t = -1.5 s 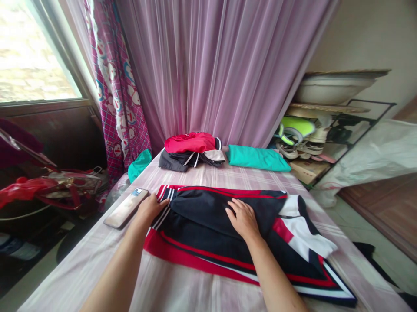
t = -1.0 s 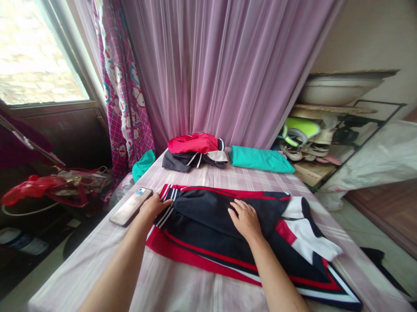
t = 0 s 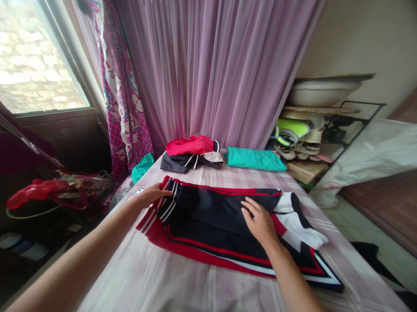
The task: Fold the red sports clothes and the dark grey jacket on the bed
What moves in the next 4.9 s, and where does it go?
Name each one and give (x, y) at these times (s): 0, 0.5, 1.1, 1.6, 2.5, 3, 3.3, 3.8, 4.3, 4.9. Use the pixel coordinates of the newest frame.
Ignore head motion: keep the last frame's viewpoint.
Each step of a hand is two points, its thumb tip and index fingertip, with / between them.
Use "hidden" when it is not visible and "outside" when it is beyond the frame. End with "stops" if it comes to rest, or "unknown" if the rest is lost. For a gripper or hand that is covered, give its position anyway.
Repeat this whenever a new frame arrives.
red and navy sports jacket: (227, 227) (248, 229) (243, 227) (234, 218) (216, 213) (217, 214) (217, 212) (218, 212) (216, 213) (215, 215)
left hand: (175, 192)/(172, 189) (233, 191)/(227, 186) (221, 187)/(217, 185) (206, 196)/(197, 199) (190, 202)/(186, 201) (183, 217)/(182, 221) (180, 226)/(178, 230) (181, 225)/(179, 217) (178, 226)/(176, 219) (211, 209)/(209, 194)
right hand: (244, 208)/(240, 202) (271, 202)/(265, 199) (284, 202)/(301, 199) (246, 168)/(246, 161) (240, 200)/(244, 191) (244, 207)/(250, 199) (247, 209)/(250, 201) (250, 210)/(253, 201) (249, 211)/(250, 205) (219, 211)/(220, 199)

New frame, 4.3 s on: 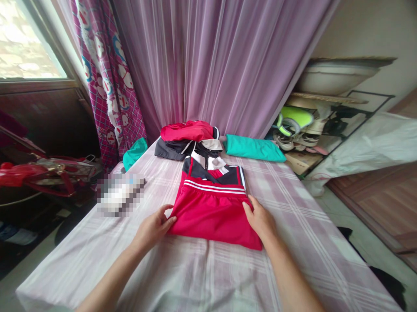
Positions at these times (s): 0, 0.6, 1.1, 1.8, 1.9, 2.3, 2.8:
red and navy sports jacket: (214, 203) (212, 204) (213, 204) (215, 203) (215, 203) (216, 194) (213, 189)
left hand: (174, 216)/(172, 208) (209, 199)/(207, 184) (206, 198)/(205, 184) (176, 240)/(185, 216) (173, 236)/(185, 216) (177, 212)/(178, 211) (184, 159)/(180, 168)
right hand: (247, 202)/(249, 195) (217, 201)/(217, 189) (224, 207)/(221, 195) (250, 247)/(243, 218) (251, 241)/(244, 219) (256, 225)/(250, 213) (251, 170)/(249, 171)

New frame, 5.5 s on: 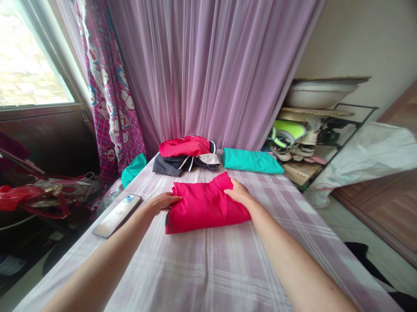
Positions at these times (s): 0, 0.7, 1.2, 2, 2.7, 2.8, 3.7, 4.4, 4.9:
red and navy sports jacket: (206, 205) (194, 192) (194, 193) (216, 213) stops
left hand: (186, 196)/(180, 200) (178, 203)/(174, 205) (193, 211)/(193, 199) (173, 211)/(174, 198) (215, 227)/(210, 225) (216, 230)/(212, 232) (210, 233)/(205, 229) (223, 230)/(222, 213) (221, 234)/(220, 213)
right hand: (223, 186)/(223, 176) (160, 179)/(180, 170) (197, 189)/(194, 171) (251, 216)/(249, 196) (229, 181)/(229, 174) (227, 183)/(227, 179) (229, 177)/(225, 179) (218, 185)/(215, 181) (245, 182)/(242, 182)

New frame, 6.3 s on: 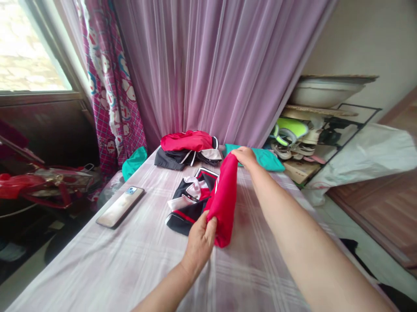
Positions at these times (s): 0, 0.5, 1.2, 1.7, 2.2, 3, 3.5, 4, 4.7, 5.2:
red and navy sports jacket: (210, 204) (200, 204) (205, 207) (192, 202) (196, 203) (197, 202) (201, 205) (211, 184) (207, 195) (207, 195)
left hand: (215, 217)/(220, 220) (189, 218)/(180, 202) (193, 225)/(191, 211) (164, 205)/(166, 198) (207, 208)/(204, 190) (178, 199)/(174, 192) (178, 207)/(173, 203) (178, 194)/(187, 185) (182, 174)/(180, 168) (183, 175)/(179, 173)
right hand: (231, 153)/(232, 156) (197, 161)/(196, 162) (204, 168)/(207, 169) (206, 172)/(208, 175) (209, 173)/(213, 178) (211, 182)/(214, 179) unknown

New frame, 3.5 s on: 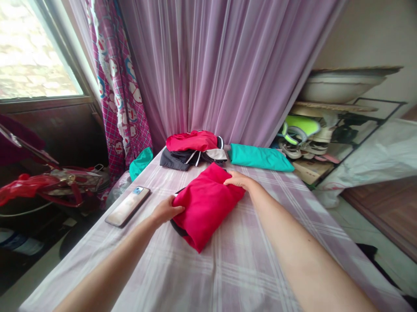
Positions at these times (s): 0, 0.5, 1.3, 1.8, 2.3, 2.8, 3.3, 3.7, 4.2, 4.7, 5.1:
red and navy sports jacket: (207, 205) (217, 184) (212, 195) (212, 195) (212, 194) (213, 184) (214, 191) (213, 209) (213, 215) (213, 210) (214, 211)
left hand: (183, 207)/(178, 203) (184, 194)/(192, 185) (188, 174)/(185, 168) (188, 175)/(184, 173) (190, 185)/(188, 172) (186, 159)/(180, 158) (186, 207)/(183, 199) (188, 196)/(183, 190) (190, 198)/(186, 203) (185, 197)/(183, 190) (198, 218)/(199, 202)

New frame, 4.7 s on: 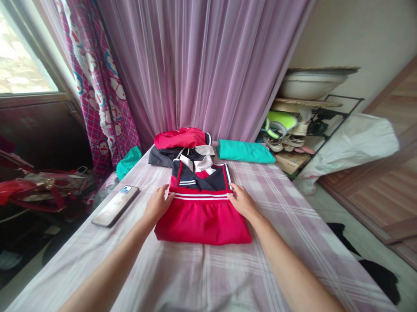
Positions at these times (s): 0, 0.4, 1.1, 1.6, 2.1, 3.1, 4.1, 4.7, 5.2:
red and navy sports jacket: (202, 204) (203, 204) (202, 203) (203, 201) (201, 192) (201, 197) stops
left hand: (175, 193)/(172, 187) (188, 212)/(189, 197) (163, 243)/(173, 217) (158, 214)/(156, 223) (172, 167)/(169, 174) (196, 181)/(195, 174) stops
right hand: (227, 194)/(225, 184) (220, 209)/(215, 197) (243, 242)/(231, 218) (248, 218)/(243, 212) (227, 171)/(232, 168) (201, 180)/(204, 176) (227, 178)/(223, 177) stops

